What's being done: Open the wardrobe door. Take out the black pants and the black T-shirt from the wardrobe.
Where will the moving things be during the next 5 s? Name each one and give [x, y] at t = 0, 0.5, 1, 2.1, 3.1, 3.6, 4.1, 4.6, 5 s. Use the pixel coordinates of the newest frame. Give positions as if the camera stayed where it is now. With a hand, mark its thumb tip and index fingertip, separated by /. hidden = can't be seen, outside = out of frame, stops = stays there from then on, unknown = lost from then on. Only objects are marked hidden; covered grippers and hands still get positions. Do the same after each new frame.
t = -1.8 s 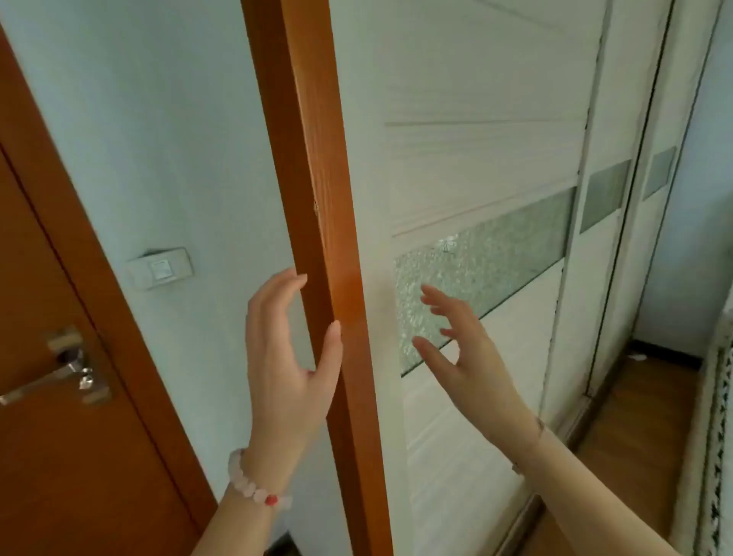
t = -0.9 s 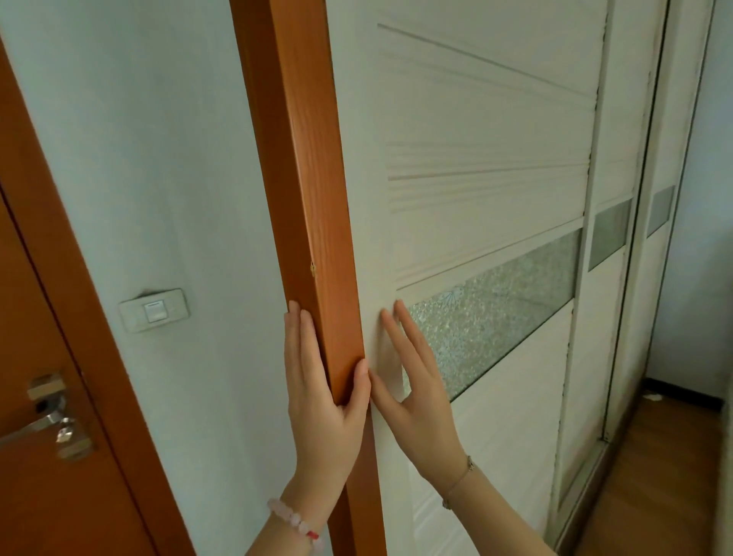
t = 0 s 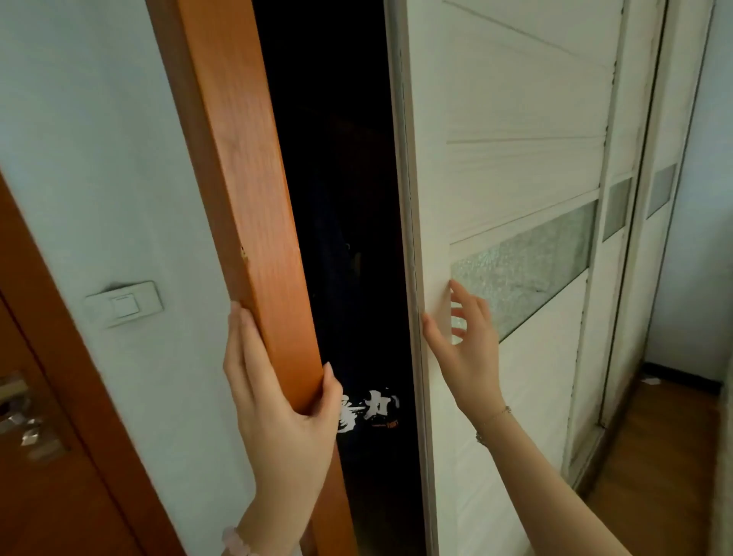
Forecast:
white sliding wardrobe door: [518, 273] [595, 243] [612, 227] [613, 198] [620, 185] [609, 208] stops
long black pants on purple hanger: hidden hidden [478, 213] [478, 213] [478, 213] [478, 213] [478, 213] [403, 221] [380, 220]
black T-shirt on blue hanger: hidden hidden hidden [473, 220] [473, 220] [473, 220] [473, 220] [436, 222] [438, 205]
left hand: [333, 357]/[247, 305] [474, 367]/[444, 323] [500, 339]/[479, 319] [562, 290]/[537, 280] [576, 283]/[563, 274] [552, 287]/[544, 282] [488, 163]/[495, 152] [401, 110]/[378, 115] [378, 119]/[359, 121]
right hand: [421, 313]/[446, 277] [467, 286]/[491, 232] [492, 270]/[507, 220] [557, 233]/[567, 207] [571, 228]/[581, 208] [576, 222]/[568, 213] [479, 148]/[472, 137] [409, 118]/[403, 119] [415, 116]/[414, 110]

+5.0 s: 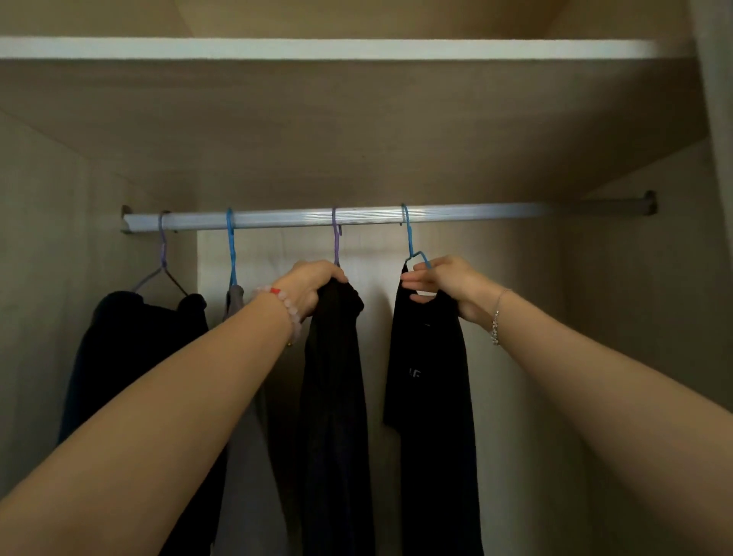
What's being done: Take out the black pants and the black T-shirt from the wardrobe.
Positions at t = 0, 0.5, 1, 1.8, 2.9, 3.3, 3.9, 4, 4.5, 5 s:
long black pants on purple hanger: [336, 424] [312, 417] outside outside hidden hidden hidden hidden hidden hidden
black T-shirt on blue hanger: [435, 424] [475, 426] outside outside hidden hidden hidden hidden hidden hidden
left hand: [345, 285]/[337, 285] [327, 249]/[323, 248] [341, 446]/[358, 434] outside unknown
right hand: [414, 278]/[410, 271] [434, 263]/[430, 253] [536, 487]/[510, 460] outside unknown

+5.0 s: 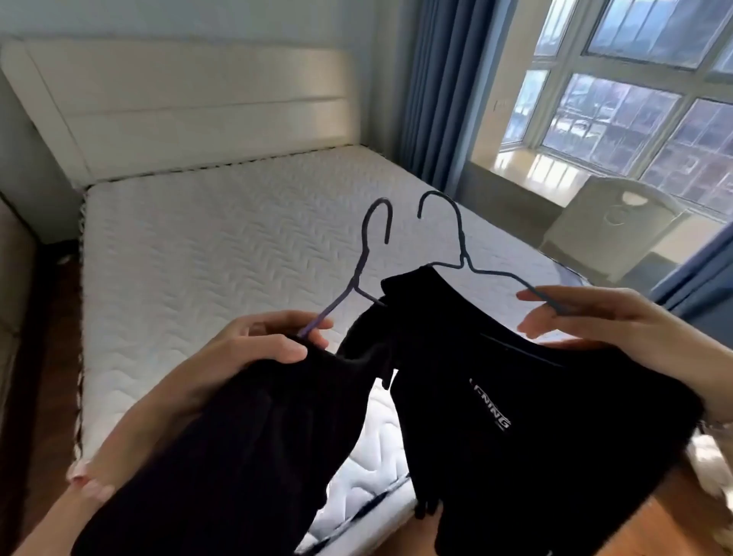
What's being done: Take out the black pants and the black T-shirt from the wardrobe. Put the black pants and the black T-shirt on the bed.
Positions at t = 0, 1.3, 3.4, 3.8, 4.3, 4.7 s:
long black pants on purple hanger: [240, 459] [269, 402] [253, 412] stops
black T-shirt on blue hanger: [533, 430] [379, 327] [335, 311] stops
left hand: [305, 366]/[340, 329] [250, 268]/[255, 268] unknown
right hand: [558, 321]/[519, 294] [360, 235]/[354, 236] unknown

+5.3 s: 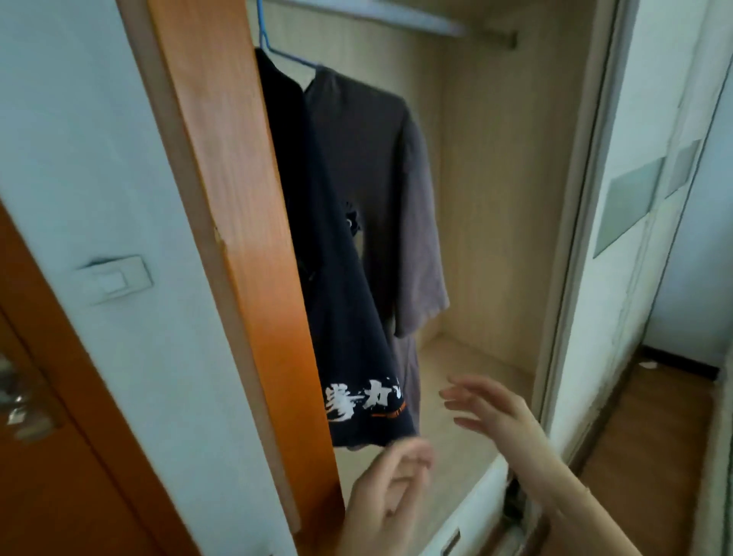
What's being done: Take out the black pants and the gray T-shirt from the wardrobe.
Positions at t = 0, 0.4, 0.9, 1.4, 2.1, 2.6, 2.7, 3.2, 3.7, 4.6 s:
dark shorts with white print on purple hanger: [332, 287] [332, 287] [242, 288] [237, 282] [331, 359] [453, 500] [473, 553] outside hidden hidden
gray T-shirt on blue hanger: [384, 218] [384, 218] [365, 235] [359, 222] [444, 319] outside outside hidden hidden hidden

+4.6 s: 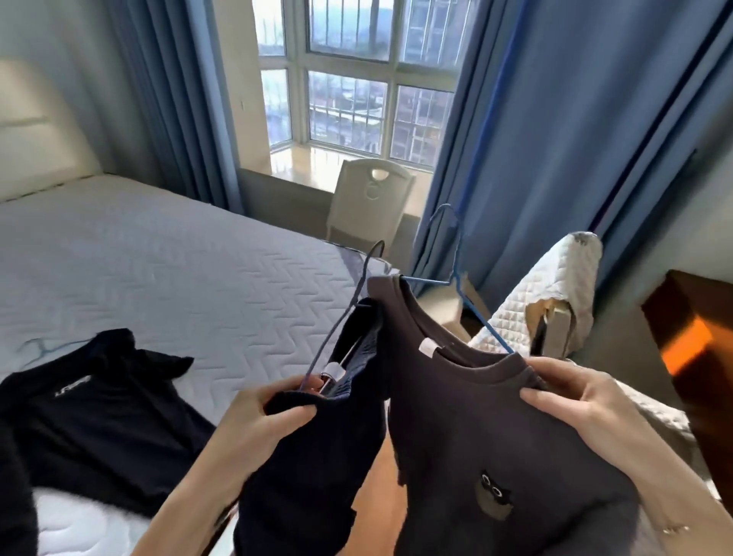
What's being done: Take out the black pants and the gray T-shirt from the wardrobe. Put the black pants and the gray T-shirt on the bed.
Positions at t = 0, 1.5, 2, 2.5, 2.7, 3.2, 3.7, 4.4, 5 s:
dark shorts with white print on purple hanger: [315, 459] [211, 324] [203, 348] [199, 356] stops
gray T-shirt on blue hanger: [493, 453] [302, 269] [286, 294] [297, 301] stops
left hand: [316, 413]/[334, 395] [138, 276]/[142, 269] [133, 305]/[121, 302] [162, 325]/[166, 320] [169, 301]/[175, 295] [256, 331]/[261, 324] [299, 360]/[303, 355] [180, 370]/[184, 361] [68, 414]/[67, 410]
right hand: [521, 398]/[506, 369] [263, 186]/[252, 181] [246, 242]/[234, 237] [269, 258]/[267, 261] [271, 249]/[269, 251] [320, 273]/[319, 277] [334, 292]/[334, 296] [238, 288]/[234, 291] [120, 330]/[116, 332]

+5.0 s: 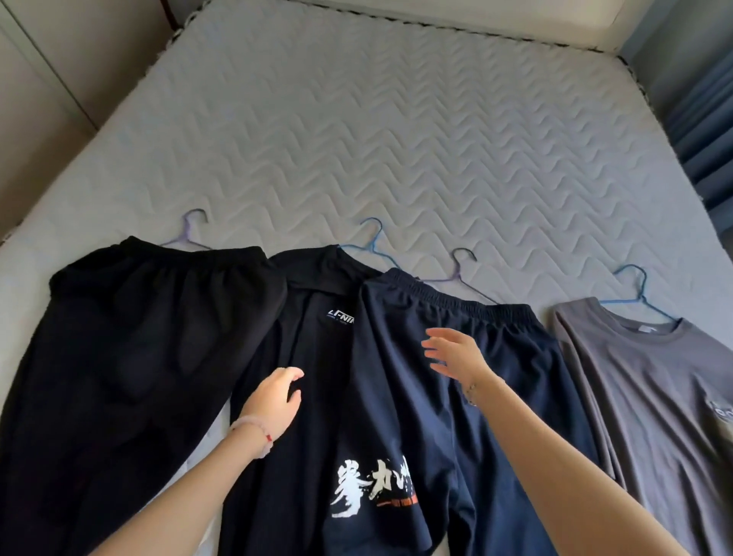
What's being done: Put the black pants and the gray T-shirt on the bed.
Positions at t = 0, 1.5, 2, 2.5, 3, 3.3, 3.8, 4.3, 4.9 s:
dark shorts with white print on purple hanger: [452, 418] [455, 414] [464, 409] [465, 411] [521, 449] outside outside [242, 514] [276, 398]
left hand: [296, 389]/[304, 374] [294, 396]/[290, 375] [297, 394]/[289, 372] [299, 388]/[294, 354] [252, 463]/[265, 429] outside outside outside [44, 278]/[50, 258]
right hand: [429, 346]/[423, 335] [406, 285]/[422, 286] [462, 309]/[468, 297] [478, 300]/[480, 301] [596, 316]/[591, 331] outside unknown

